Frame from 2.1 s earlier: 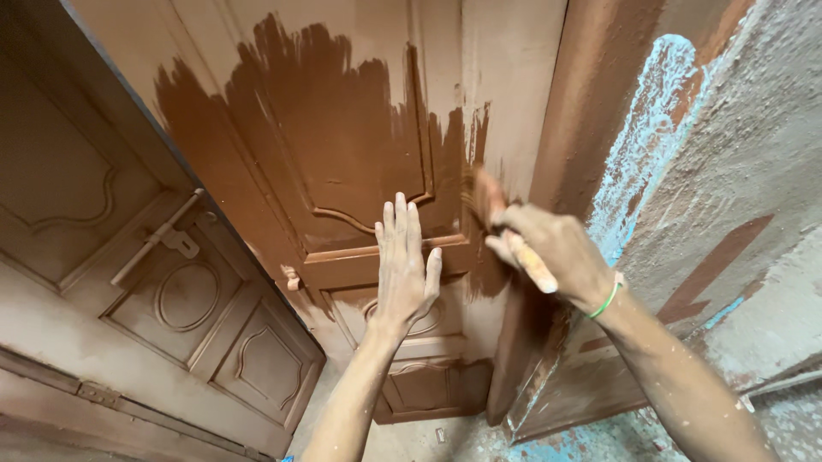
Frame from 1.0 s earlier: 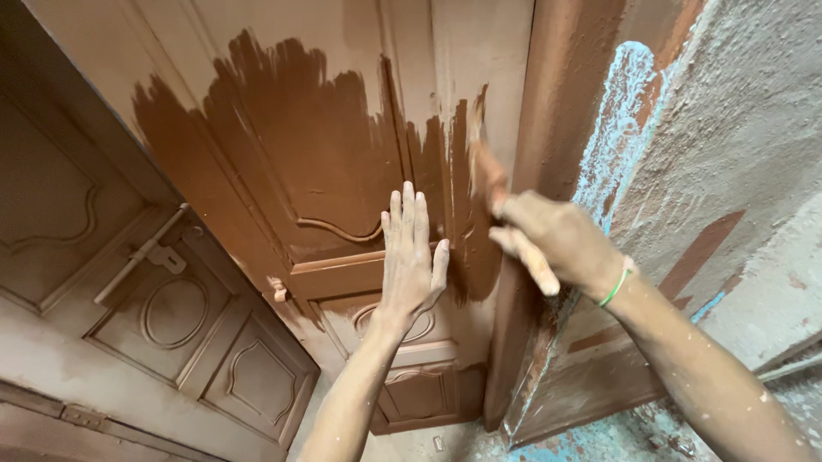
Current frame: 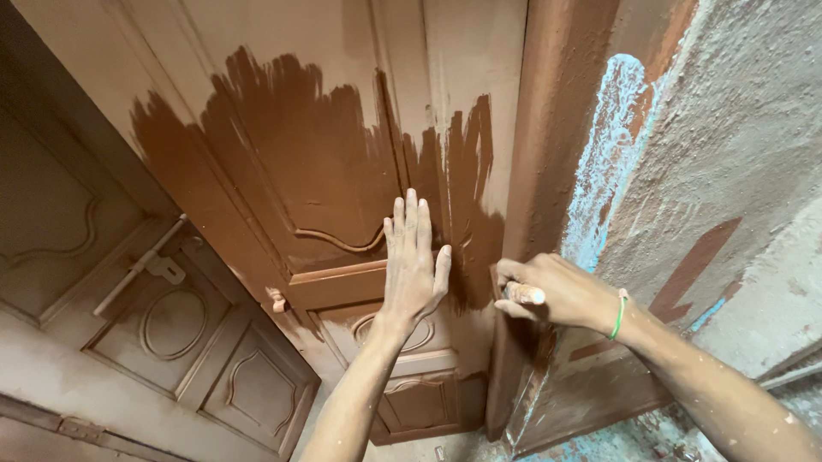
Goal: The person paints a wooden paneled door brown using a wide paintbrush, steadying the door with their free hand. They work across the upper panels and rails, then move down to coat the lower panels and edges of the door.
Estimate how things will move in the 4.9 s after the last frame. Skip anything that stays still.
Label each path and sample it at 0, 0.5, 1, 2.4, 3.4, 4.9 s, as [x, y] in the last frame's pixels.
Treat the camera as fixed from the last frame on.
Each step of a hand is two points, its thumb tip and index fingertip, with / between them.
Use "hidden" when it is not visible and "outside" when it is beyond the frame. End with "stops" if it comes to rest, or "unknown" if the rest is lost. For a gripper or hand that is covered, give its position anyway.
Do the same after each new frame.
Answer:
wide paintbrush: [506, 287] [508, 206] [527, 183] [522, 232] [504, 177] [458, 87]
partly painted brown paneled door: [353, 195] [353, 197] [353, 195] [354, 195] [333, 188] [327, 169]
left hand: [446, 249]/[420, 200] [444, 248]/[418, 199] [452, 243]/[425, 192] [452, 254]/[426, 204] [409, 238]/[376, 184] [387, 198]/[351, 137]
right hand: [500, 307]/[510, 291] [503, 242]/[511, 216] [509, 213]/[528, 189] [505, 256]/[523, 234] [535, 213]/[500, 194] [448, 139]/[465, 98]

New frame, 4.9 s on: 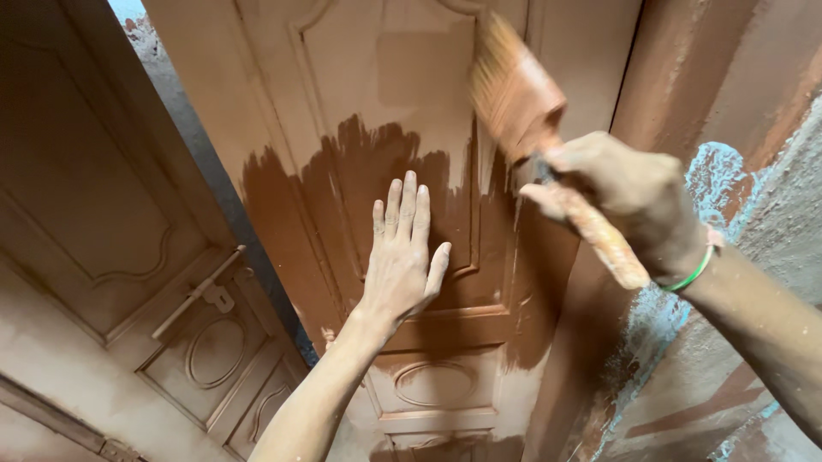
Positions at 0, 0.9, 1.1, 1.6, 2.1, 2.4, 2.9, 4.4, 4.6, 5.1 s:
wide paintbrush: [542, 154] [489, 259] [499, 302] [521, 243] [568, 140] [518, 267] [616, 135] [613, 172] [571, 297] [580, 187]
left hand: [446, 246]/[418, 187] [438, 259]/[410, 200] [438, 256]/[409, 198] [454, 256]/[426, 195] [458, 253]/[432, 192] [458, 257]/[431, 198] [464, 249]/[438, 190] [494, 248]/[468, 185] [489, 251]/[465, 189] [482, 249]/[456, 186]
right hand: [528, 200]/[548, 164] [489, 286]/[494, 269] [493, 319]/[508, 299] [524, 271]/[527, 247] [541, 171]/[569, 145] [517, 290]/[528, 262] [622, 168]/[610, 151] [624, 198]/[603, 188] [576, 317]/[573, 294] [571, 222]/[594, 194]

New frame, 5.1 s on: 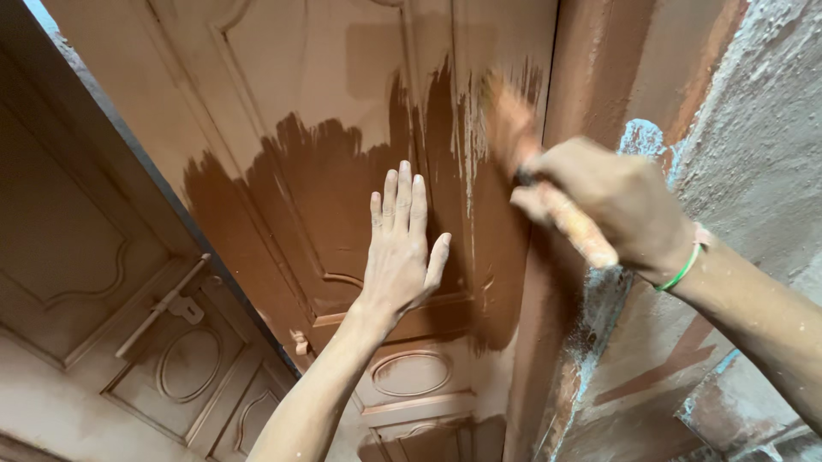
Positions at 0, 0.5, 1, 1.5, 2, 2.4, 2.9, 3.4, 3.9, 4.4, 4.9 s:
wide paintbrush: [529, 169] [553, 135] [515, 247] [514, 272] [567, 150] [539, 241] [534, 213] [545, 305] [418, 340] [450, 332] [453, 359]
partly painted brown paneled door: [360, 213] [361, 212] [360, 218] [359, 218] [359, 215] [358, 217] [370, 214] [388, 222] [399, 218] [408, 220] [409, 224]
left hand: [446, 238]/[415, 178] [445, 237]/[413, 179] [450, 245]/[419, 185] [448, 246]/[416, 186] [454, 242]/[422, 181] [453, 246]/[422, 186] [419, 271]/[381, 219] [321, 305]/[275, 267] [285, 292]/[248, 269] [285, 299]/[277, 292] [283, 315]/[274, 310]
right hand: [523, 205]/[542, 176] [536, 177]/[565, 143] [508, 272]/[525, 255] [517, 298]/[518, 271] [547, 189]/[579, 165] [525, 261]/[546, 241] [525, 249]/[527, 223] [537, 327]/[544, 312] [428, 362]/[418, 358] [444, 346]/[449, 336] [460, 365]/[464, 354]

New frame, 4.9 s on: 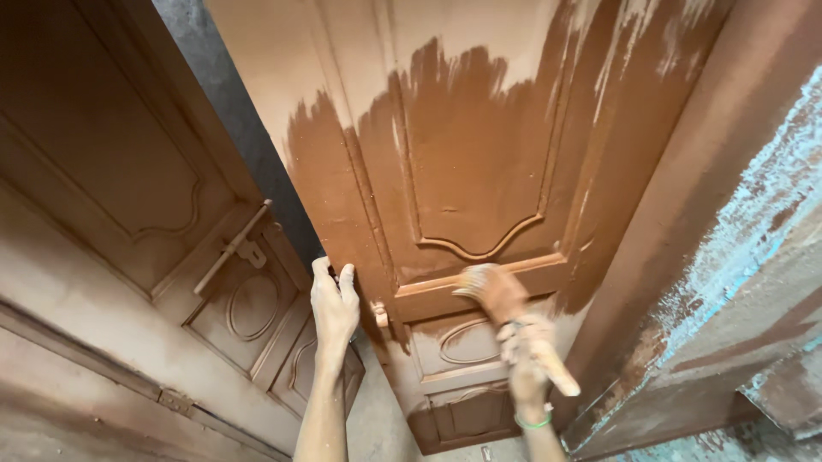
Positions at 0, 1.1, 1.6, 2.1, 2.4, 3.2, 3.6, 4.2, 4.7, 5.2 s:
wide paintbrush: [514, 321] [563, 356] [600, 263] [598, 292] [548, 292] [456, 281] [445, 369] [440, 339] [422, 312] [463, 387]
partly painted brown paneled door: [478, 180] [434, 189] [433, 189] [451, 186] [470, 185] [493, 183] [494, 180] [501, 181] stops
left hand: [346, 265]/[337, 260] [321, 277]/[328, 289] [324, 277]/[327, 291] [337, 278]/[342, 284] [339, 275]/[355, 262] [345, 268]/[378, 258] [349, 270]/[382, 259] [343, 271]/[385, 256] [345, 269]/[391, 259] [359, 270]/[389, 253]
right hand: [522, 327]/[525, 317] [555, 357]/[552, 351] [602, 281]/[599, 264] [593, 301]/[587, 287] [541, 309]/[539, 294] [455, 311]/[452, 294] [443, 376]/[442, 369] [449, 358]/[441, 344] [428, 336]/[420, 317] [458, 392]/[455, 380]

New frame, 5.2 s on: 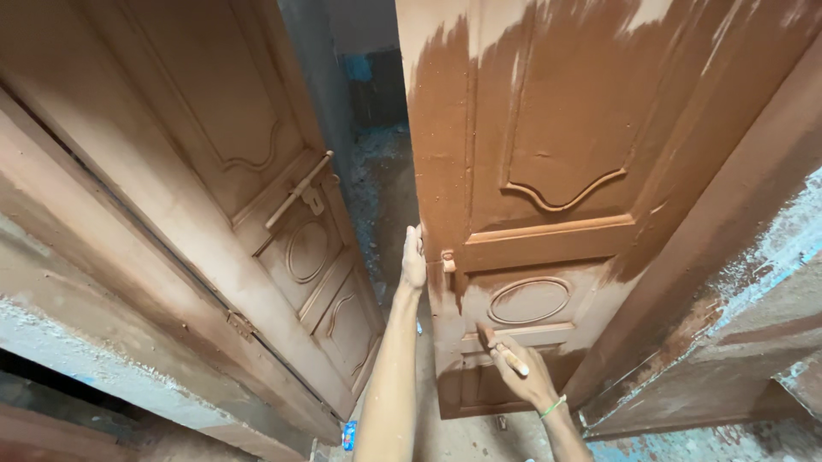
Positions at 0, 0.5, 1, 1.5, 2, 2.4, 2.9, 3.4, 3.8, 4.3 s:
wide paintbrush: [498, 346] [535, 290] [465, 326] [437, 335] [537, 313] [439, 353] [456, 332] [467, 330] [451, 355] [534, 322]
left hand: [409, 227]/[437, 214] [408, 228]/[436, 221] [411, 227]/[440, 225] [414, 227]/[440, 221] [420, 226]/[444, 221] [418, 226]/[445, 223] [420, 230]/[442, 224] stops
right hand: [494, 351]/[491, 340] [539, 306]/[536, 293] [470, 328]/[466, 320] [438, 330]/[431, 326] [534, 327]/[535, 316] [437, 348]/[433, 337] [454, 338]/[454, 328] [461, 346]/[461, 332] [449, 370]/[448, 359] [521, 323]/[523, 317]

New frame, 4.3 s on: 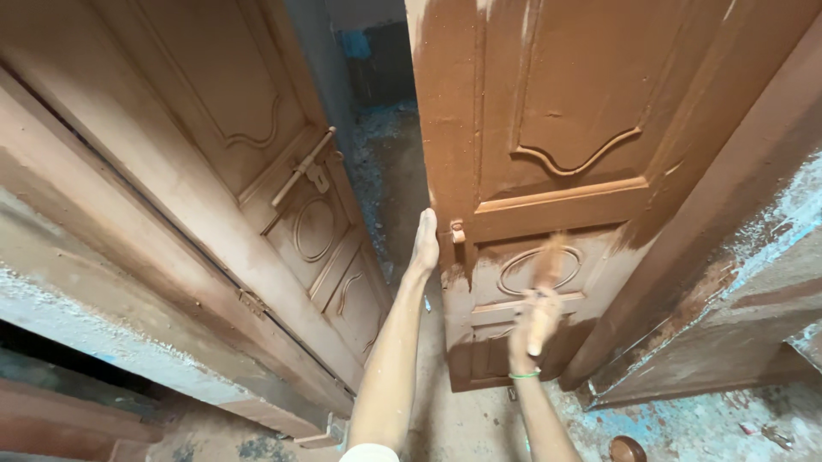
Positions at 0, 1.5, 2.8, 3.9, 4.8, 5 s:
wide paintbrush: [543, 293] [546, 297] [476, 296] [504, 320] [594, 285] [647, 283]
partly painted brown paneled door: [572, 123] [555, 125] [553, 132] [521, 132] [506, 134] [504, 134]
left hand: [429, 206]/[445, 201] [413, 214]/[437, 207] [400, 228]/[428, 217] [428, 240]/[416, 228] [423, 240]/[411, 234] [423, 239]/[411, 233]
right hand: [531, 294]/[532, 288] [535, 298]/[536, 292] [477, 317]/[476, 304] [511, 329]/[509, 321] [602, 286]/[590, 284] [640, 285]/[645, 284]

